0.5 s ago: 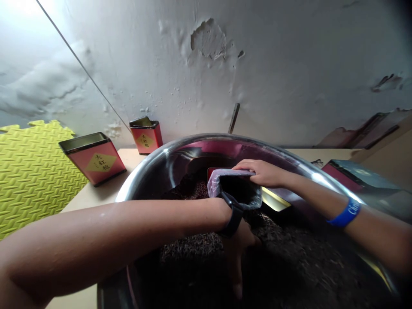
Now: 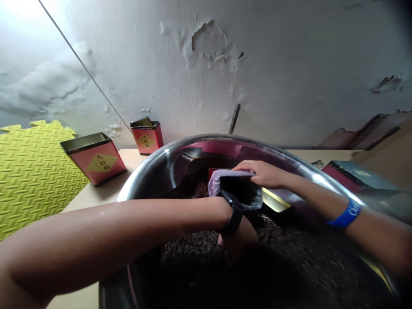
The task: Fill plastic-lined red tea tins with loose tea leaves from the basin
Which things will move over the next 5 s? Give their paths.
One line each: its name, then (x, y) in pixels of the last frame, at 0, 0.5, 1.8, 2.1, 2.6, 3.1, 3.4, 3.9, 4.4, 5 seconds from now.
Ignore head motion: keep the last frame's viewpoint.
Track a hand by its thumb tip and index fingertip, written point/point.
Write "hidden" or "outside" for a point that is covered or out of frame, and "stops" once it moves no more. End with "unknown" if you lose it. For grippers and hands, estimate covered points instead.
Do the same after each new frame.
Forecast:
plastic-lined red tea tin: (235, 186) (235, 182) (234, 179) (234, 178) (235, 187) (235, 187) (235, 187) (235, 183) (235, 182) (235, 178)

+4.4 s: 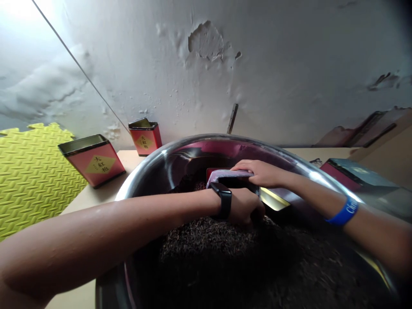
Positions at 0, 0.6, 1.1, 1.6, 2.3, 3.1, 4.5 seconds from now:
plastic-lined red tea tin: (232, 181) (232, 177) (232, 177) (232, 177) (237, 161) (234, 172) (225, 161)
left hand: (254, 227)/(262, 221) (251, 202)/(254, 203) (250, 199)/(248, 203) unknown
right hand: (247, 179)/(230, 174) (246, 180)/(230, 174) (246, 180)/(230, 175) (246, 180)/(230, 175) (247, 156)/(242, 156) (246, 157)/(241, 160) (247, 162)/(240, 163)

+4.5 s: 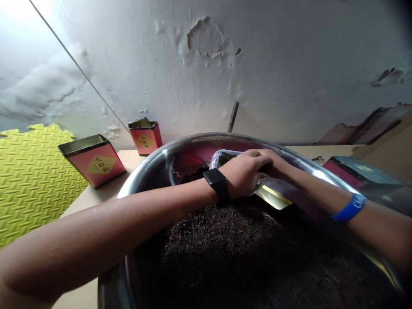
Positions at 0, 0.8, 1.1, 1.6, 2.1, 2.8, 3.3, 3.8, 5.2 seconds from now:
plastic-lined red tea tin: (227, 160) (236, 172) (236, 171) (235, 172) (236, 172) (235, 172) (235, 168) hidden (239, 176)
left hand: (265, 175)/(272, 168) (262, 179)/(245, 182) (261, 179)/(257, 175) (284, 281)/(287, 239) (254, 293)/(269, 246) (256, 256)/(262, 251) (271, 232)/(273, 223) (258, 173)/(264, 167) (249, 172)/(245, 173)

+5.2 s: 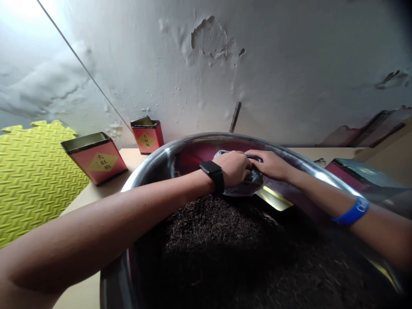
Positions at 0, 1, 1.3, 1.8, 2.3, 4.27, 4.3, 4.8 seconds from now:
left hand: (251, 173)/(247, 173) (247, 171)/(248, 172) (245, 171)/(251, 173) (245, 170)/(251, 172) (242, 169)/(252, 170) (249, 283)/(260, 266) (244, 283)/(256, 269) (265, 234)/(271, 230)

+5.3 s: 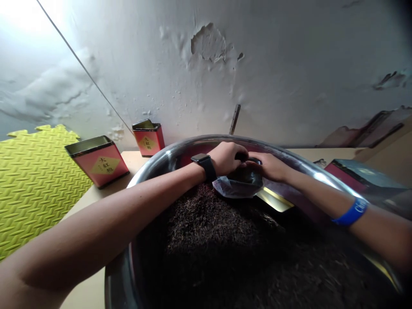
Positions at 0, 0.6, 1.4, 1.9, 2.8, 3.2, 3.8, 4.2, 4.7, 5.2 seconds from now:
left hand: (243, 162)/(249, 157) (256, 162)/(258, 164) (281, 293)/(287, 246) (257, 264)/(269, 262) (251, 172)/(257, 172) (249, 167)/(247, 168) (236, 162)/(236, 151) (237, 160)/(236, 155) (239, 161)/(239, 165) (238, 161)/(237, 164)
right hand: (245, 162)/(238, 160) (246, 163)/(239, 160) (247, 162)/(240, 160) (247, 162)/(240, 160) (248, 165)/(239, 161) (247, 162)/(239, 159) (228, 250)/(207, 228) (226, 248)/(215, 248) (238, 184)/(231, 182) (222, 218)/(222, 219)

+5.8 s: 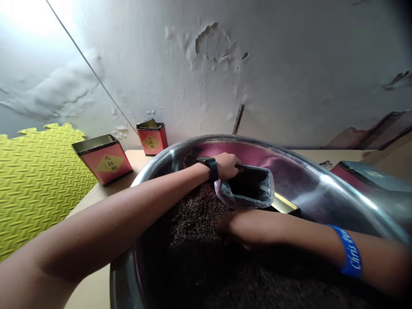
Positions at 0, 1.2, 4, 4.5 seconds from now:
right hand: (235, 238)/(227, 245) (241, 268)/(225, 263) (237, 184)/(226, 178) (242, 183)/(239, 189)

